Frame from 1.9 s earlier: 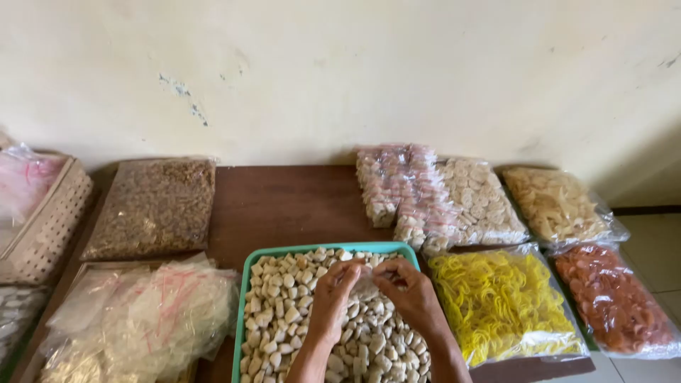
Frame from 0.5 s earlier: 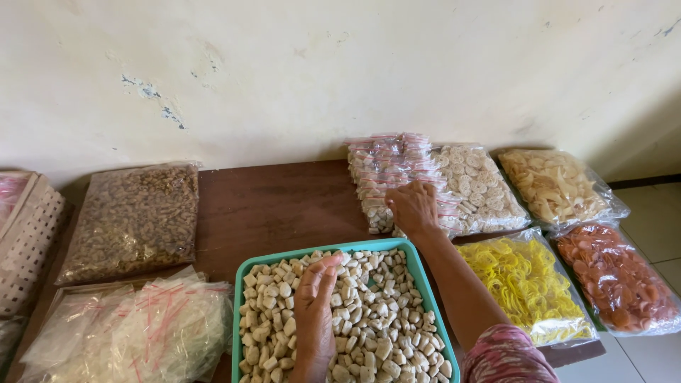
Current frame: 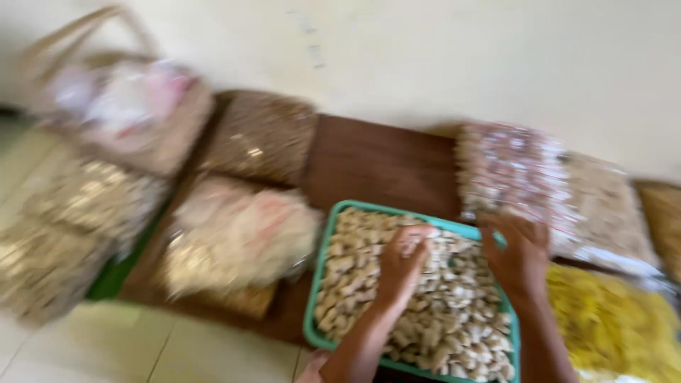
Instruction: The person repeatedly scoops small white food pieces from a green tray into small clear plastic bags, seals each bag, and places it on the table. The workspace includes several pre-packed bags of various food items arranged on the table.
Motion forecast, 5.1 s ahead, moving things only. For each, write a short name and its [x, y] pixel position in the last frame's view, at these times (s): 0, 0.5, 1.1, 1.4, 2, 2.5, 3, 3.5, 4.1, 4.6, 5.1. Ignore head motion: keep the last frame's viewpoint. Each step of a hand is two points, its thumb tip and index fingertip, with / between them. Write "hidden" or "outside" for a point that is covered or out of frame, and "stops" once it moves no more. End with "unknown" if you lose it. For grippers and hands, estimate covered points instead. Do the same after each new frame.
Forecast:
small clear zip bag with red seal: hidden hidden hidden [254, 260] [315, 255] [424, 272] [410, 266] [421, 270] [424, 275] [436, 277] [435, 272]
left hand: [427, 241]/[431, 230] [276, 253]/[261, 232] [251, 266]/[241, 246] [250, 270]/[248, 266] [303, 258]/[300, 256] [420, 273]/[423, 257] [406, 272]/[395, 269] [430, 285]/[422, 257] [410, 264]/[408, 262] [428, 285]/[436, 273] [419, 283]/[432, 281]
right hand: [486, 228]/[482, 219] [476, 277]/[472, 270] [445, 273]/[444, 265] [441, 277]/[440, 268] [434, 275]/[428, 263] [435, 269]/[435, 269] [430, 278]/[417, 266] [438, 276]/[440, 271] [435, 291]/[427, 266] [448, 276]/[439, 274] [457, 274]/[439, 265]

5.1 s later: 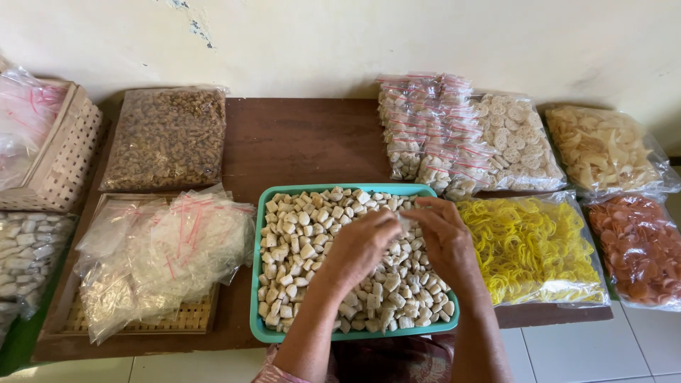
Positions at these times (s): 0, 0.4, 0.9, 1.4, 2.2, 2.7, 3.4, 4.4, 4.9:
small clear zip bag with red seal: [400, 223] [380, 204] [396, 221] [398, 217] [401, 216] [398, 221] [383, 212] [398, 222] [396, 218]
left hand: [386, 236]/[398, 233] [365, 219]/[373, 217] [371, 237]/[388, 228] [372, 239]/[393, 227] [374, 240]/[396, 231] [380, 241]/[397, 236] [368, 222]/[379, 221] [377, 240]/[394, 237] [377, 234]/[390, 231]
right hand: [422, 222]/[403, 216] [385, 263]/[381, 245] [415, 227]/[419, 208] [404, 219]/[399, 202] [411, 223]/[410, 202] [412, 230]/[396, 208] [411, 259]/[418, 230] [411, 227]/[399, 210] [424, 214]/[414, 201]

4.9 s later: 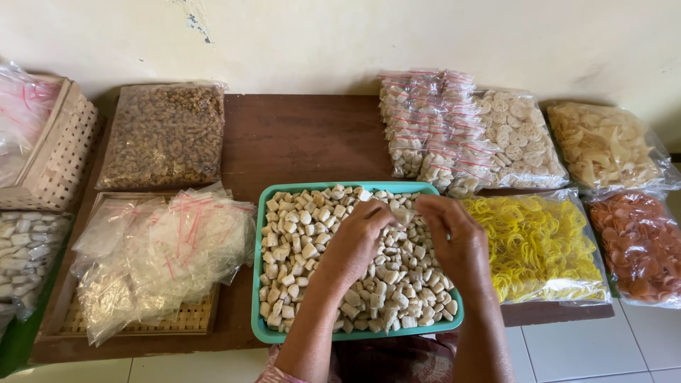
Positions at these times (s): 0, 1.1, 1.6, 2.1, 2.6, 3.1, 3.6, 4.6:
small clear zip bag with red seal: [400, 216] [385, 205] [389, 209] [396, 214] [396, 216] [387, 205] [386, 213] [397, 220]
left hand: [380, 232]/[394, 229] [373, 219]/[381, 217] [374, 223]/[384, 222] [386, 228]/[394, 229] [387, 228]/[395, 229] [378, 216]/[384, 217] [380, 222]/[385, 223] [391, 226]/[396, 229]
right hand: [428, 212]/[419, 199] [389, 250]/[388, 222] [416, 220]/[415, 210] [413, 213]/[405, 202] [421, 217]/[401, 213] [391, 246]/[394, 223] [413, 235]/[404, 223] [415, 219]/[400, 211]

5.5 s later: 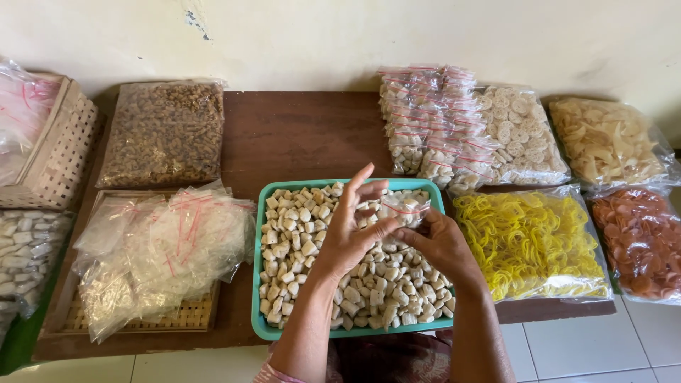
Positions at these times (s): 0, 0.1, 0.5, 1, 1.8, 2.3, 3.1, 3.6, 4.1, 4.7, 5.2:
small clear zip bag with red seal: [404, 211] [399, 212] [383, 210] [391, 218] [392, 230] [370, 208] [371, 204] [371, 204] [389, 220] [391, 233] [393, 233]
left hand: [399, 220]/[369, 169] [412, 235]/[389, 188] [390, 222]/[380, 200] [391, 231]/[388, 207] [392, 235]/[392, 213] [372, 210]/[368, 191] [368, 199]/[374, 182] [368, 199]/[374, 183] [387, 220]/[391, 205] [391, 225]/[398, 208] [384, 208]/[402, 199]
right hand: [391, 236]/[398, 219] [388, 237]/[396, 221] [388, 240]/[399, 211] [413, 221]/[407, 188] [413, 222]/[394, 213] [407, 218]/[399, 215] [422, 224]/[419, 222] [399, 235]/[391, 231] [411, 208]/[415, 195] [399, 218]/[399, 213] [409, 217]/[406, 213]

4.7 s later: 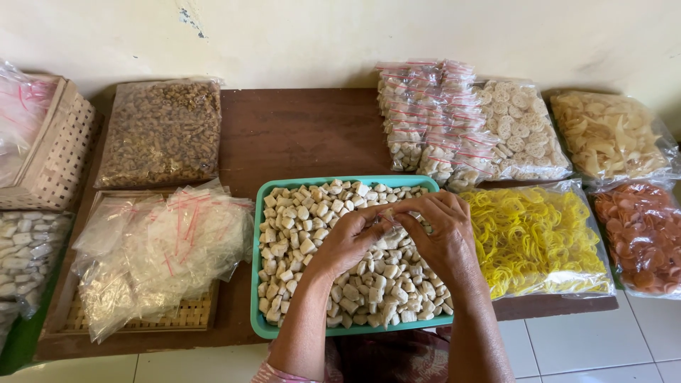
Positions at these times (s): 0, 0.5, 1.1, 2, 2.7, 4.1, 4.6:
left hand: [389, 223]/[396, 205] [381, 206]/[400, 196] [393, 234]/[400, 197] [392, 226]/[398, 203] [389, 207]/[405, 200] stops
right hand: [397, 216]/[397, 211] [407, 214]/[404, 210] [403, 220]/[394, 205] [403, 220]/[400, 209] [404, 220]/[405, 204] [420, 201]/[418, 183] [393, 208]/[395, 211]

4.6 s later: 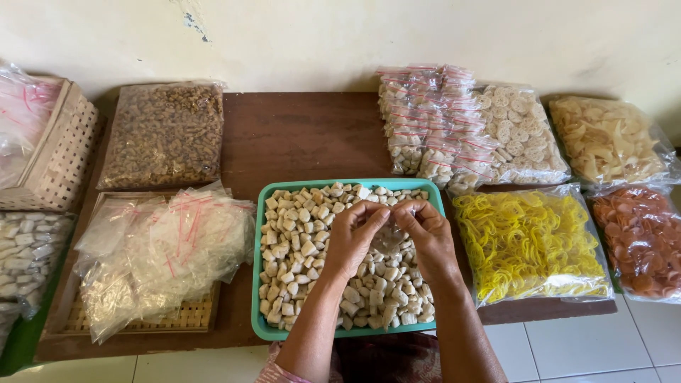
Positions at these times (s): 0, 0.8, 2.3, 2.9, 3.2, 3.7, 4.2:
small clear zip bag with red seal: [389, 233] [388, 211] [390, 195] stops
small empty clear zip bag: hidden hidden hidden hidden hidden [207, 227] [303, 225]
left hand: [391, 214]/[391, 212] [372, 200]/[371, 182] [342, 210]/[350, 198] [223, 244]/[193, 228] [215, 246]/[201, 239] [211, 232]/[202, 228] [297, 251]/[297, 243]
right hand: [394, 210]/[395, 213] [406, 202]/[408, 194] [445, 219]/[441, 207] [411, 227]/[410, 220] [408, 227]/[407, 220] [407, 230]/[404, 222] [393, 237]/[389, 215]

